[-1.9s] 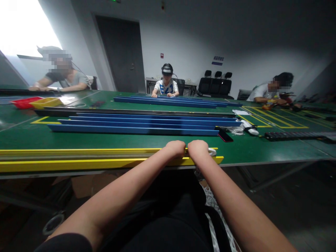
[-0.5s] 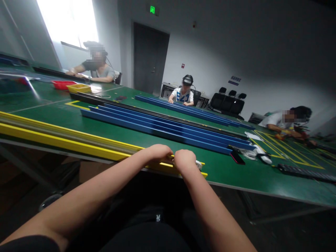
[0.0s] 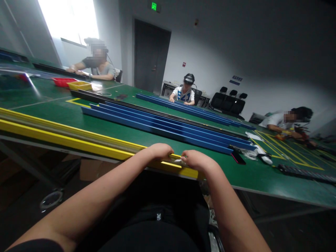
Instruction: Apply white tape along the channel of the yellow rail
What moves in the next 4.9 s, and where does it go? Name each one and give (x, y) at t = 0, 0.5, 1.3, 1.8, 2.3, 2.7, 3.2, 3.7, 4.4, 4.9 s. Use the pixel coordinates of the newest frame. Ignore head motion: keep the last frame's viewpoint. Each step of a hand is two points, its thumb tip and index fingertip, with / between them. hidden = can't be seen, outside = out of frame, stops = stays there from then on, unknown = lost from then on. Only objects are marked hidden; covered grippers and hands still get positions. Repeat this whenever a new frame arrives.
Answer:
long yellow channel rail: (89, 143) (90, 143) (93, 143) (95, 143) (100, 144) (104, 144) (106, 145) (112, 147) (116, 147) (116, 147)
white tape roll: (189, 163) (213, 169) (222, 169) (228, 169) (216, 165) stops
left hand: (170, 160)/(169, 158) (170, 160)/(170, 158) (171, 160)/(169, 158) (171, 160)/(170, 157) (170, 160)/(169, 157) (172, 161)/(170, 158) (185, 165)/(184, 161) (197, 169)/(194, 164) (203, 170)/(198, 165) (201, 169)/(200, 165)
right hand: (182, 159)/(183, 160) (201, 162)/(203, 160) (201, 168)/(208, 167) (202, 168)/(208, 168) (201, 167)/(206, 164) (202, 167)/(207, 163) (203, 167)/(207, 164) (203, 167)/(207, 164) (204, 168)/(207, 165) (205, 170)/(206, 164)

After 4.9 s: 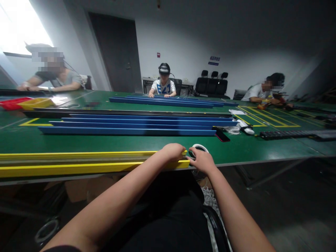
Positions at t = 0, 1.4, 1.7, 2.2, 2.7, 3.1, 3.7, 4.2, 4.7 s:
long yellow channel rail: (79, 162) (71, 164) (76, 163) (82, 163) (78, 163) (68, 163) (69, 164) (70, 164) (67, 164)
white tape roll: (200, 150) (197, 154) (203, 145) (200, 142) (194, 142) (193, 143) (191, 144) stops
right hand: (188, 157)/(189, 151) (192, 163)/(193, 165) (195, 151)/(197, 151) (191, 144)/(193, 140) (191, 145)/(194, 135) (191, 145)/(192, 137) (189, 147)/(189, 140) (189, 146)/(188, 143) (189, 145)/(188, 144)

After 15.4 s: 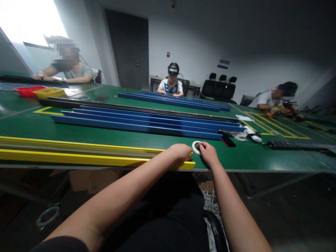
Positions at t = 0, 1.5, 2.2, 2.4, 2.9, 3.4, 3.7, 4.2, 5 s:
long yellow channel rail: (81, 155) (91, 154) (90, 154) (87, 154) (83, 155) (69, 154) (65, 153) (60, 153) (55, 149)
white tape roll: (197, 147) (198, 147) (198, 147) (198, 147) (198, 145) (194, 144) (186, 143) (176, 140) (176, 140)
left hand: (192, 159)/(190, 155) (191, 161)/(189, 156) (172, 158)/(169, 155) (170, 157)/(167, 155) (162, 157)/(161, 151) (163, 166)/(161, 150) (163, 166)/(161, 150) (162, 165)/(160, 151) (123, 164)/(126, 145)
right hand: (201, 146)/(197, 146) (199, 146)/(197, 147) (198, 147)/(196, 148) (195, 150)/(196, 149) (196, 148)/(196, 147) (194, 149)/(192, 148) (187, 147)/(186, 146) (164, 148)/(166, 147) (157, 167)/(165, 155)

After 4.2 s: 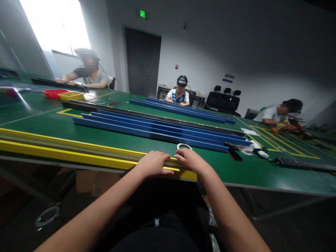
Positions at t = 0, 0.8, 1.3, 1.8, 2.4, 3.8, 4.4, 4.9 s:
long yellow channel rail: (87, 153) (83, 150) (94, 154) (117, 157) (130, 157) (167, 164) (180, 165) (205, 168)
left hand: (173, 173)/(170, 159) (136, 169)/(138, 150) (153, 171)/(149, 156) (189, 175)/(183, 160) (165, 170)/(163, 155) (175, 172)/(171, 157) (166, 172)/(171, 151) (173, 172)/(171, 156)
right hand: (175, 156)/(176, 156) (168, 174)/(175, 163) (169, 166)/(177, 164) (192, 160)/(194, 164) (211, 163)/(210, 162) (215, 164)/(215, 163) (208, 163)/(207, 161) (209, 162)/(209, 162)

